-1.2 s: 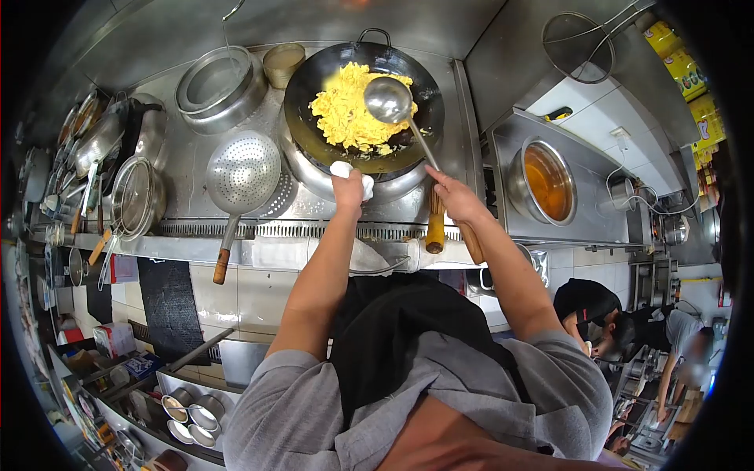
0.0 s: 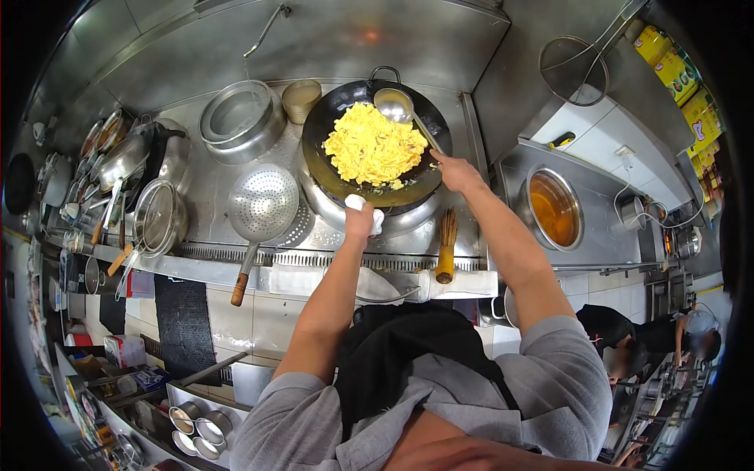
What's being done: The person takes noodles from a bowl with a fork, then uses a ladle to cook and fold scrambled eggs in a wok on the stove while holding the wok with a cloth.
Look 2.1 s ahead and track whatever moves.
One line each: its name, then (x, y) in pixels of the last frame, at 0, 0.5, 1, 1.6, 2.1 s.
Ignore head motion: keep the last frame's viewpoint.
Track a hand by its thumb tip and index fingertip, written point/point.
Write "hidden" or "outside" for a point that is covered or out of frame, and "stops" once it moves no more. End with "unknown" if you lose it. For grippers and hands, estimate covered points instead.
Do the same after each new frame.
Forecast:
steel ladle with wooden handle: (424, 132) (413, 134) (400, 142) (390, 171) (390, 182)
right hand: (439, 169)/(431, 152) (422, 160)/(413, 145) (412, 167)/(402, 153) (404, 199)/(394, 186) (405, 208)/(395, 194)

